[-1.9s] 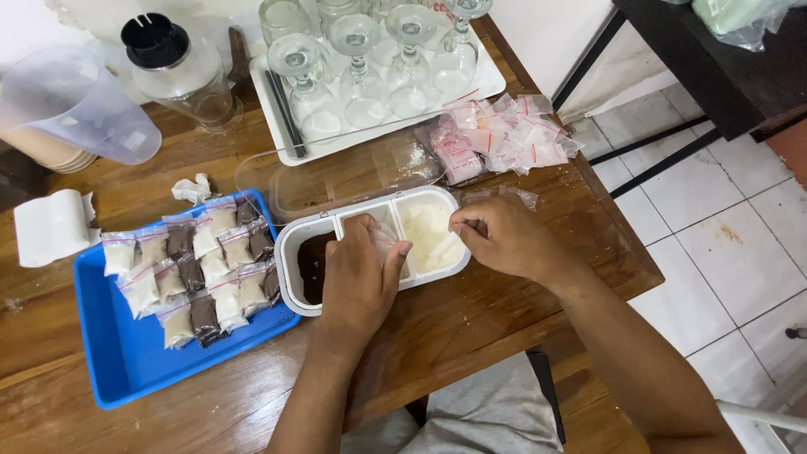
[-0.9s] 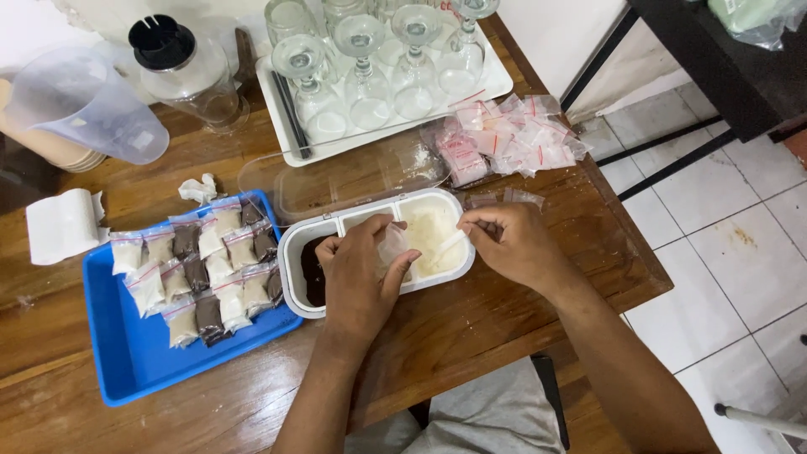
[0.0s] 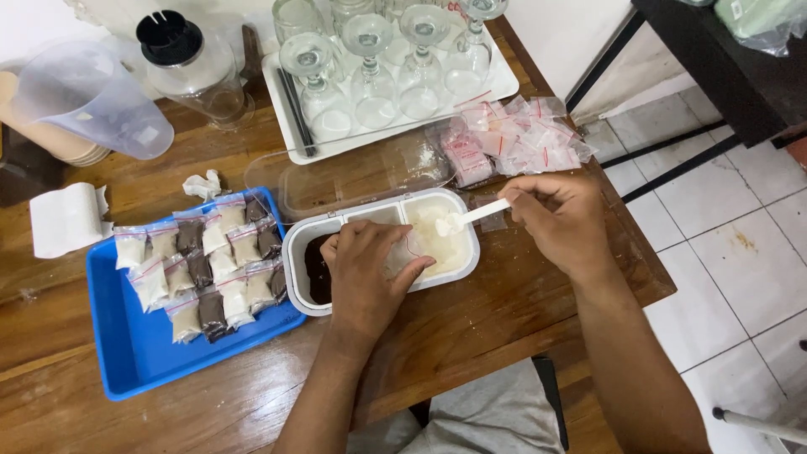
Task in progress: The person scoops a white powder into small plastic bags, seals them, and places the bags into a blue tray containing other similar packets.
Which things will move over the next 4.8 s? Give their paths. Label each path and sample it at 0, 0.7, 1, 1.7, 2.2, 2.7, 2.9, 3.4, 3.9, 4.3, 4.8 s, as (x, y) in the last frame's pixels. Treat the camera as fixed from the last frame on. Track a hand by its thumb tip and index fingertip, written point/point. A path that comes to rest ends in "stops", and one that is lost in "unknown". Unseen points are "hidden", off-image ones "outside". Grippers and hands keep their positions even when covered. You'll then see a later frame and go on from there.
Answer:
white plastic spoon: (472, 216) (448, 227) (444, 229) (422, 246) (461, 212) (445, 230) (446, 239) (456, 232) (454, 219) (440, 228) (420, 244)
right hand: (511, 196)/(502, 193) (485, 201)/(470, 199) (479, 205)/(463, 202) (455, 242)/(435, 237) (505, 203)/(494, 202) (453, 223)/(439, 221) (458, 227)/(439, 224) (480, 211)/(470, 208) (489, 191)/(478, 192) (474, 198)/(459, 200) (450, 242)/(432, 237)

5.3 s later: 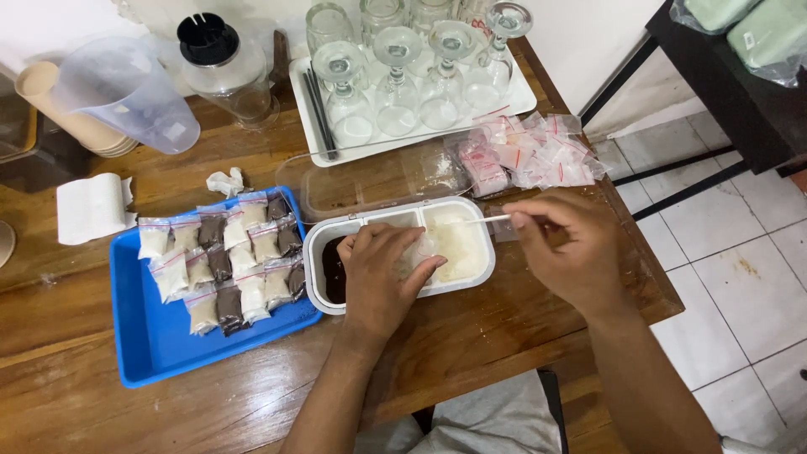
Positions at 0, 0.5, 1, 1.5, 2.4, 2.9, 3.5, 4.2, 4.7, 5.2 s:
white plastic spoon: (477, 222) (471, 229) (467, 234) (463, 240) hidden hidden (474, 233) (475, 244) (480, 235) (479, 234)
right hand: (519, 214)/(502, 210) (483, 250)/(485, 265) (453, 258)/(447, 264) (482, 226)/(474, 238) (471, 240)/(461, 241) (477, 245)/(476, 256) (495, 221)/(487, 229) (497, 231)/(479, 230) (514, 221)/(503, 216) (514, 216)/(500, 215)

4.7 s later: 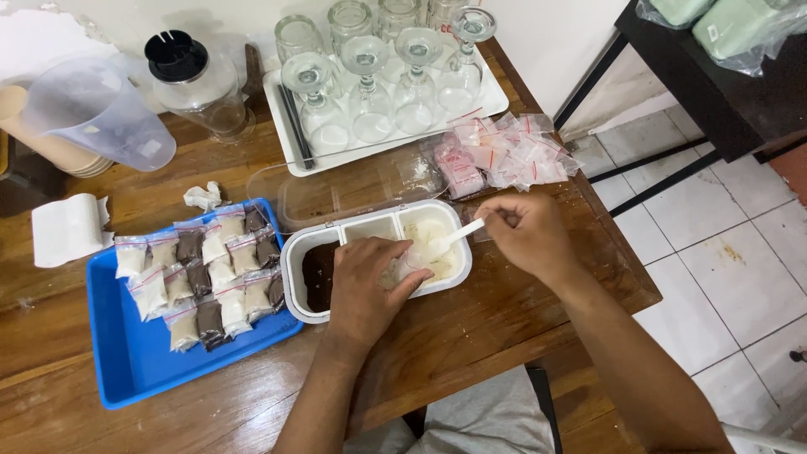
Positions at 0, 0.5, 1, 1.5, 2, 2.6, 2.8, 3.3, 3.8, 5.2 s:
white plastic spoon: (455, 236) (452, 235) (426, 256) (453, 228) (442, 240) (454, 238) (460, 227) (440, 239) (428, 248) (449, 228)
right hand: (488, 220)/(477, 216) (485, 216)/(471, 216) (458, 254)/(437, 249) (484, 211)/(471, 211) (450, 229)/(440, 230) (478, 219)/(467, 220) (491, 207)/(483, 211) (471, 216)/(455, 216) (462, 228)/(441, 230) (487, 211)/(476, 215)

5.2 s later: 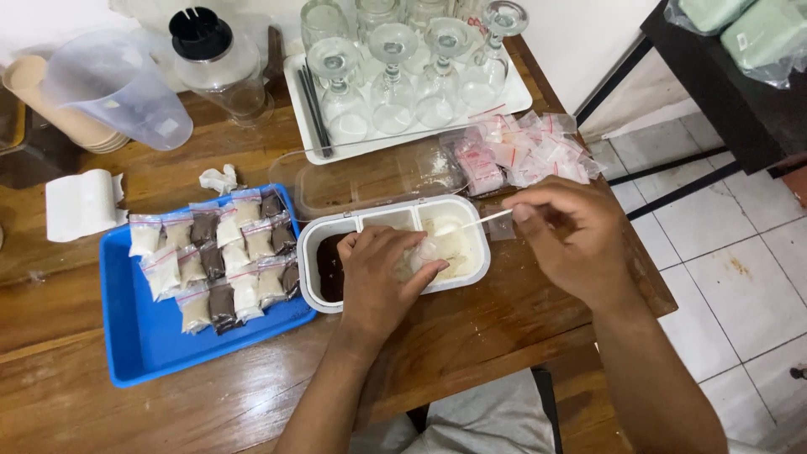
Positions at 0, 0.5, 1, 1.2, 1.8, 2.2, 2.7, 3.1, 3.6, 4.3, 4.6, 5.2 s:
white plastic spoon: (475, 223) (476, 227) (469, 242) (467, 249) (487, 223) (468, 229) (445, 243) (462, 231) (470, 219) (452, 194) hidden hidden
small zip bag of white powder: (420, 256) (412, 255) (410, 254) (411, 253) (418, 256) (420, 256) (416, 256) (416, 253) (383, 278) (389, 195) (425, 182) (424, 184)
left hand: (442, 262)/(425, 236) (431, 262)/(412, 235) (434, 255)/(414, 231) (436, 255)/(417, 230) (440, 257)/(425, 231) (444, 258)/(426, 229) (441, 256)/(426, 228) (439, 257)/(423, 225) (367, 266)/(401, 251) (424, 201)/(401, 155) (441, 194)/(430, 143) (412, 177)/(414, 176)
right hand: (517, 208)/(505, 212) (498, 214)/(490, 213) (484, 227)/(468, 232) (486, 232)/(474, 238) (526, 201)/(516, 201) (508, 207)/(495, 208) (479, 231)/(463, 231) (509, 224)/(493, 220) (506, 207)/(495, 207) (471, 220)/(465, 196) (432, 205)/(438, 189) (437, 183)/(439, 181)

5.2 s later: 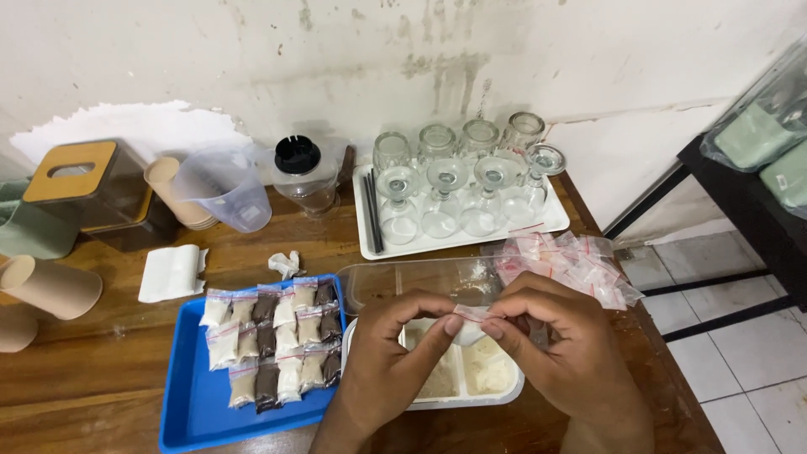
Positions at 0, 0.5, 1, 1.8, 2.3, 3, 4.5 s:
small zip bag of white powder: (469, 324) (465, 326) (453, 317) (474, 314) (452, 314) (453, 307) (211, 388)
left hand: (459, 318)/(461, 316) (459, 321)/(454, 311) (455, 309)/(449, 307) (455, 312)/(454, 308) (446, 306)/(441, 300) (441, 299)/(445, 293) (198, 374)/(202, 396)
right hand: (480, 326)/(482, 322) (478, 314)/(476, 311) (461, 312)/(463, 312) (494, 301)/(488, 301) (471, 299)/(471, 307) (469, 295)/(469, 300) (532, 287)/(529, 251)

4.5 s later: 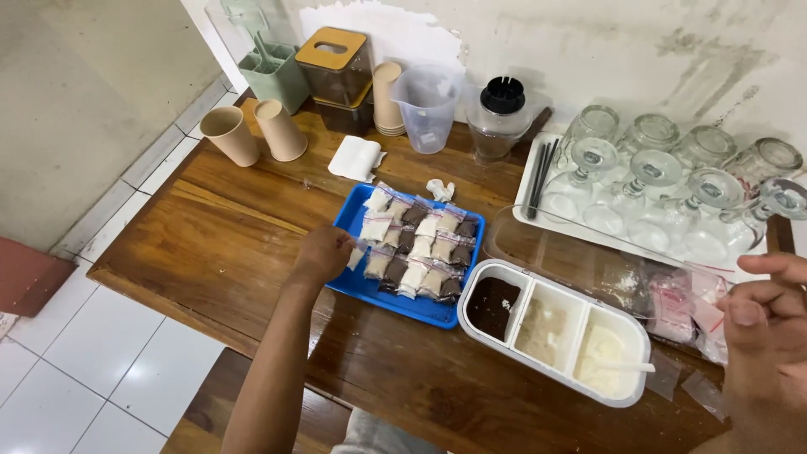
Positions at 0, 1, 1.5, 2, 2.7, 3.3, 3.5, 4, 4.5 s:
left hand: (351, 239)/(347, 257) (428, 339)/(481, 315) (442, 451)/(451, 441) (367, 303)/(365, 259) (388, 219)/(369, 223) (381, 217)/(359, 204) (380, 207)/(363, 196) (386, 203)/(381, 201) (359, 237)/(357, 237)
right hand: (743, 296)/(749, 266) (456, 405)/(481, 305) (433, 321)/(439, 284) outside/(399, 414) outside/(546, 443) outside/(555, 439) outside/(556, 441) outside/(558, 443) outside/(560, 437)

